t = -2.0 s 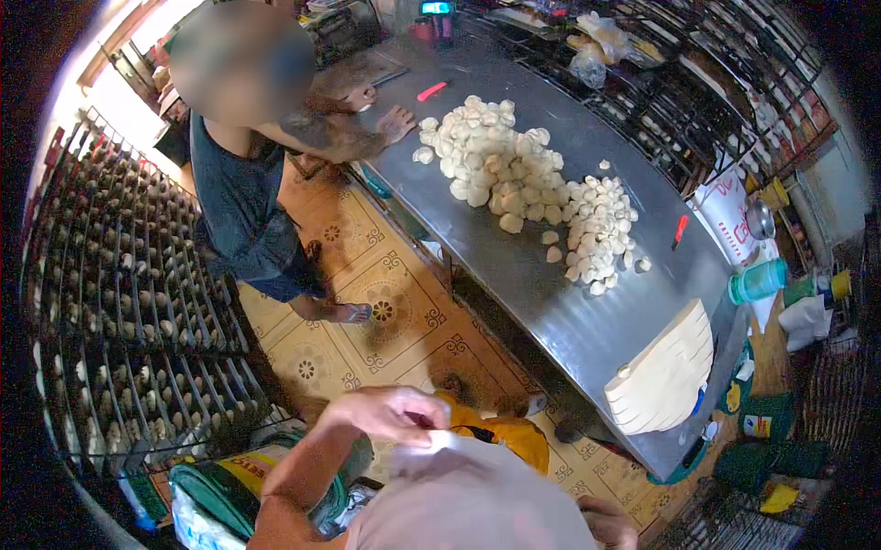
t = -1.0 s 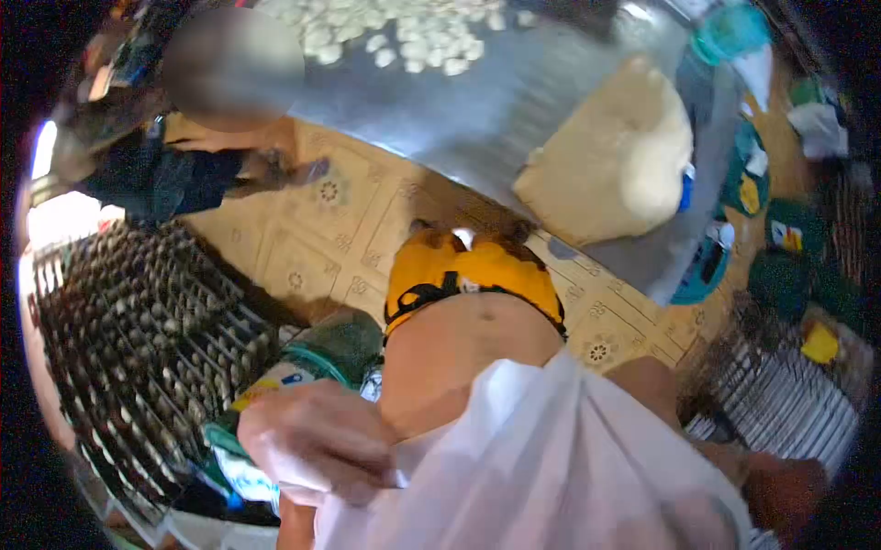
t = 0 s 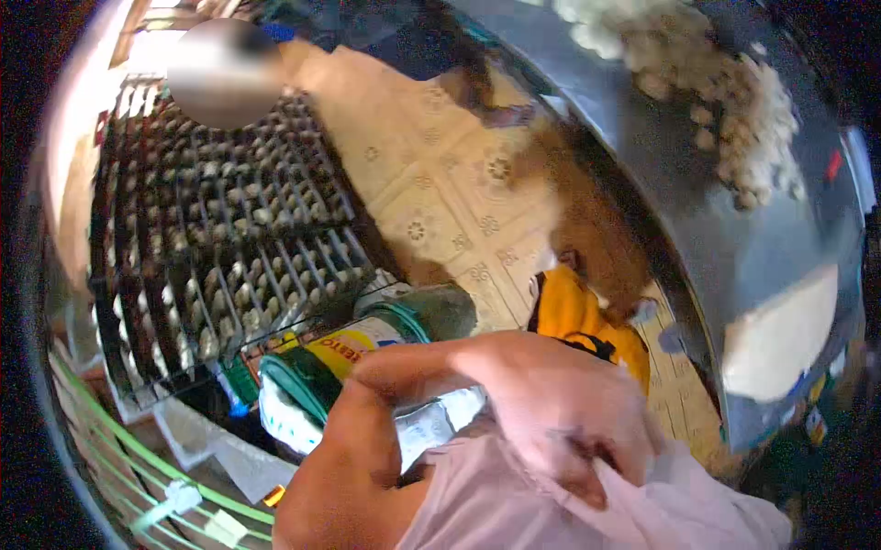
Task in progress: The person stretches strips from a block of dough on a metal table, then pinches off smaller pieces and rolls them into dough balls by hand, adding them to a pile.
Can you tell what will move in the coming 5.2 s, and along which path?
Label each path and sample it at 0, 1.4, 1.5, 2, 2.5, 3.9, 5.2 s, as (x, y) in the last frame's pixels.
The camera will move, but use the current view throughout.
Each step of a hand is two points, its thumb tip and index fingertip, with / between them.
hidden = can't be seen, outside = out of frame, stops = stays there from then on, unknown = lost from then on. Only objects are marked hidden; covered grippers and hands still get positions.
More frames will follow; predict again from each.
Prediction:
long dough strip: hidden (807, 298) (802, 297) (770, 281) (730, 254) (754, 318) (757, 337)
left hand: (594, 485)/(595, 445) (836, 280)/(840, 261) (832, 279)/(835, 262) (772, 260)/(767, 240) (705, 234)/(707, 198) (696, 264)/(707, 230) (721, 228)/(706, 221)
right hand: (637, 447)/(651, 418) (832, 301)/(839, 292) (828, 298)/(835, 290) (783, 304)/(794, 291) (759, 315)/(770, 318) (713, 297)/(732, 276) (711, 298)/(716, 288)

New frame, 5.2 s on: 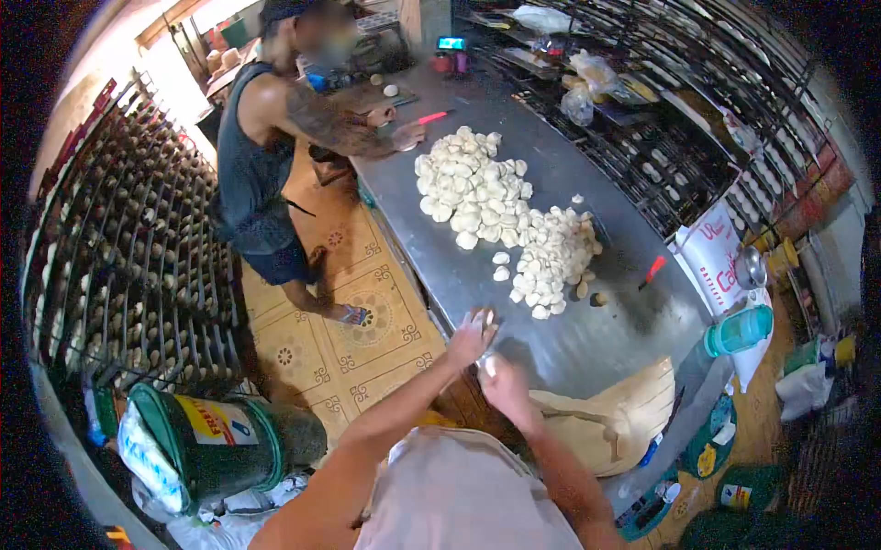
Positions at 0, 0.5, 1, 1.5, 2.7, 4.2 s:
long dough strip: (548, 401) (549, 406) (563, 406) (552, 407) (565, 409) (566, 409)
small dough piece: hidden hidden (495, 292) (482, 280) stops
left hand: (496, 325)/(488, 325) (497, 365)/(484, 374) (502, 335)/(496, 315) (500, 356)/(489, 369) (511, 341)/(505, 327) (517, 335)/(506, 339)
right hand: (484, 370)/(489, 364) (481, 386)/(491, 374) (495, 365)/(502, 360) (492, 384)/(496, 374) (510, 364)/(515, 360) (506, 384)/(514, 366)

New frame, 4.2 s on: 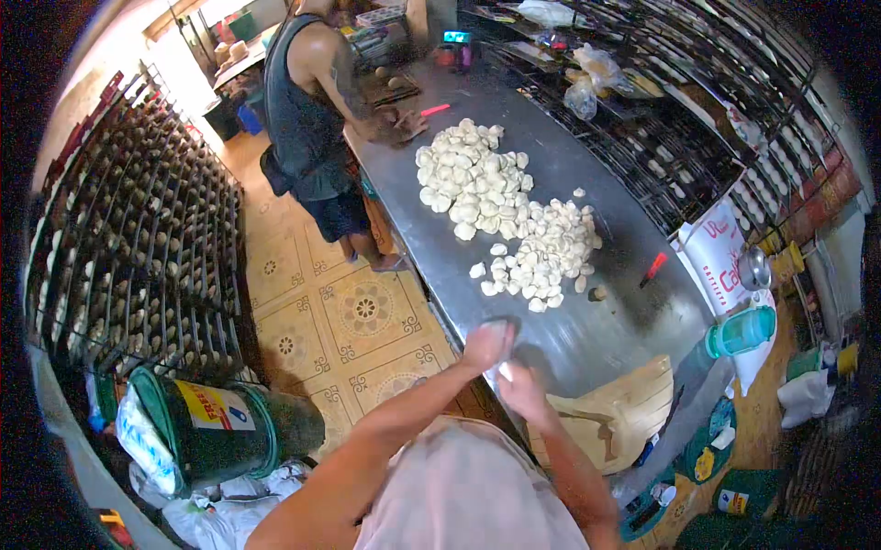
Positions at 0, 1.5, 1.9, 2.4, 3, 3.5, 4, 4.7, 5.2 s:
long dough strip: (557, 404) (560, 414) (565, 411) (559, 411) (561, 413) (539, 364) (524, 384) (524, 383) (532, 357)
left hand: (511, 326)/(501, 330) (522, 353)/(510, 363) (526, 354)/(521, 341) (525, 346)/(514, 352) (528, 376)/(521, 379) (527, 334)/(523, 330) (532, 361)/(518, 365) (531, 370)/(519, 375) (529, 331)/(523, 317)
right hand: (497, 376)/(506, 358) (507, 382)/(512, 370) (514, 369)/(517, 360) (507, 378)/(512, 366) (519, 387)/(523, 376) (518, 369)/(525, 357) (513, 383)/(519, 382) (512, 386)/(521, 371) (515, 363)/(523, 353)

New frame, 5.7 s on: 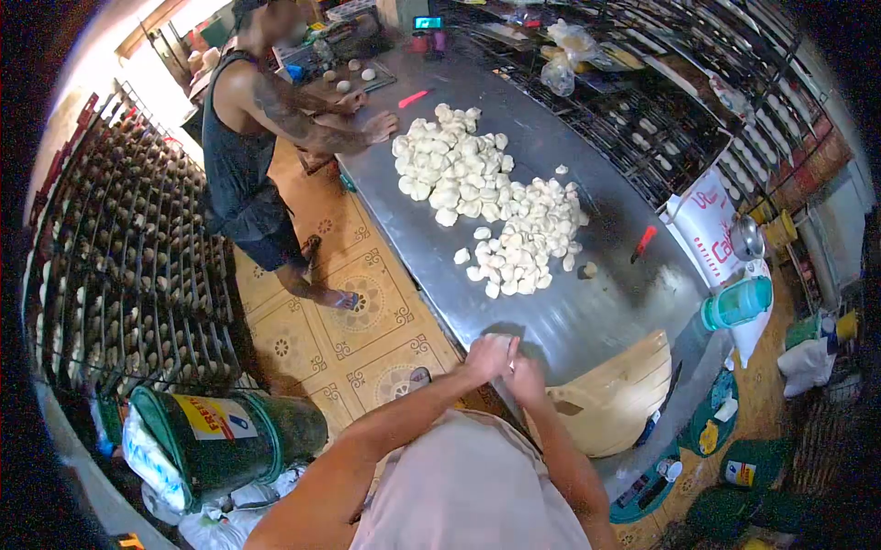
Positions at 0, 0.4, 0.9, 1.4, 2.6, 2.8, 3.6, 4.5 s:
long dough strip: (512, 366) (514, 353) (511, 362) (515, 363) (506, 356) (519, 336) (497, 357) (501, 363)
left hand: (517, 342)/(506, 349) (515, 346)/(517, 327) (516, 327)/(505, 334) (515, 347)/(506, 351) (508, 317)/(499, 322) (504, 301)/(494, 283) (499, 319)/(490, 328) (507, 339)/(495, 350)
right hand: (502, 366)/(509, 364) (508, 342)/(517, 329) (503, 367)/(506, 362) (505, 362)/(512, 342) (494, 364)/(499, 345) (501, 344)/(509, 326) (487, 361)/(493, 352) (492, 364)/(499, 356)

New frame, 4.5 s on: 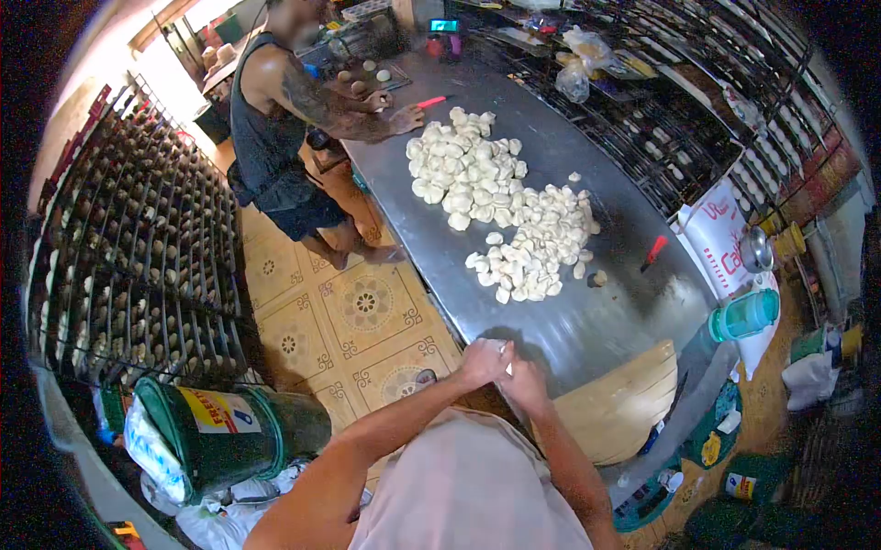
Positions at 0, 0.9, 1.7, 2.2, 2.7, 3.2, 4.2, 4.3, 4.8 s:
long dough strip: (509, 368) (506, 368) (510, 385) (474, 362) hidden hidden hidden hidden hidden
long dough strip: hidden hidden hidden hidden hidden hidden (612, 382) (587, 383) (512, 340)
small dough piece: (501, 348) (481, 295) stops
left hand: (516, 345)/(504, 355) (513, 345)/(500, 355) (515, 370)/(504, 378) (514, 307)/(507, 301) (490, 401)/(489, 395) (563, 402)/(556, 397) (608, 368)/(604, 358) (566, 367)/(567, 357) (457, 312)/(454, 294)
right hand: (500, 369)/(508, 361) (497, 370)/(505, 351) (508, 389)/(516, 374) (465, 361)/(475, 351) (479, 390)/(504, 375) (606, 405)/(611, 398) (639, 378)/(660, 362) (614, 386)/(638, 365) (577, 392)/(589, 389)

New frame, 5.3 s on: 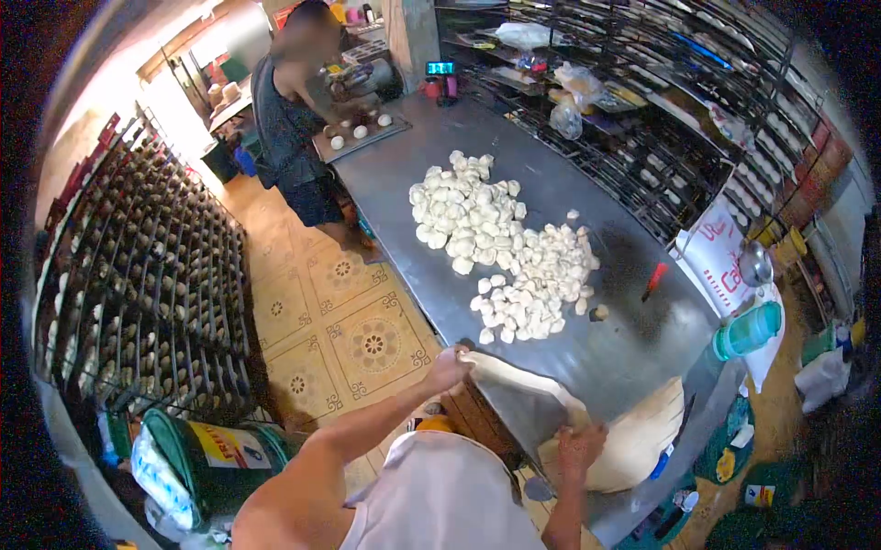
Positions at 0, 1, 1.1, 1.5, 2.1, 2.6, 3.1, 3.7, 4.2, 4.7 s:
long dough strip: (534, 382) (560, 410) (554, 407) (556, 409) (560, 411) (558, 407) (564, 413) (582, 413) (577, 415) (575, 417)
left hand: (475, 364)/(467, 352) (484, 356)/(479, 366) (489, 355)/(477, 370) (493, 349)/(484, 363) (487, 377)/(481, 374) (508, 323)/(503, 323) (505, 376)/(496, 373) (527, 317)/(520, 307) (516, 355)/(506, 362) (517, 377)/(515, 371)
right hand: (566, 426)/(586, 415) (513, 402)/(530, 380) (479, 377)/(489, 363) (477, 369)/(488, 364) (487, 373)/(495, 356) (483, 378)/(488, 362) (491, 370)/(499, 366) (511, 362)/(519, 355) (501, 377)/(506, 372) (508, 385)/(518, 366)

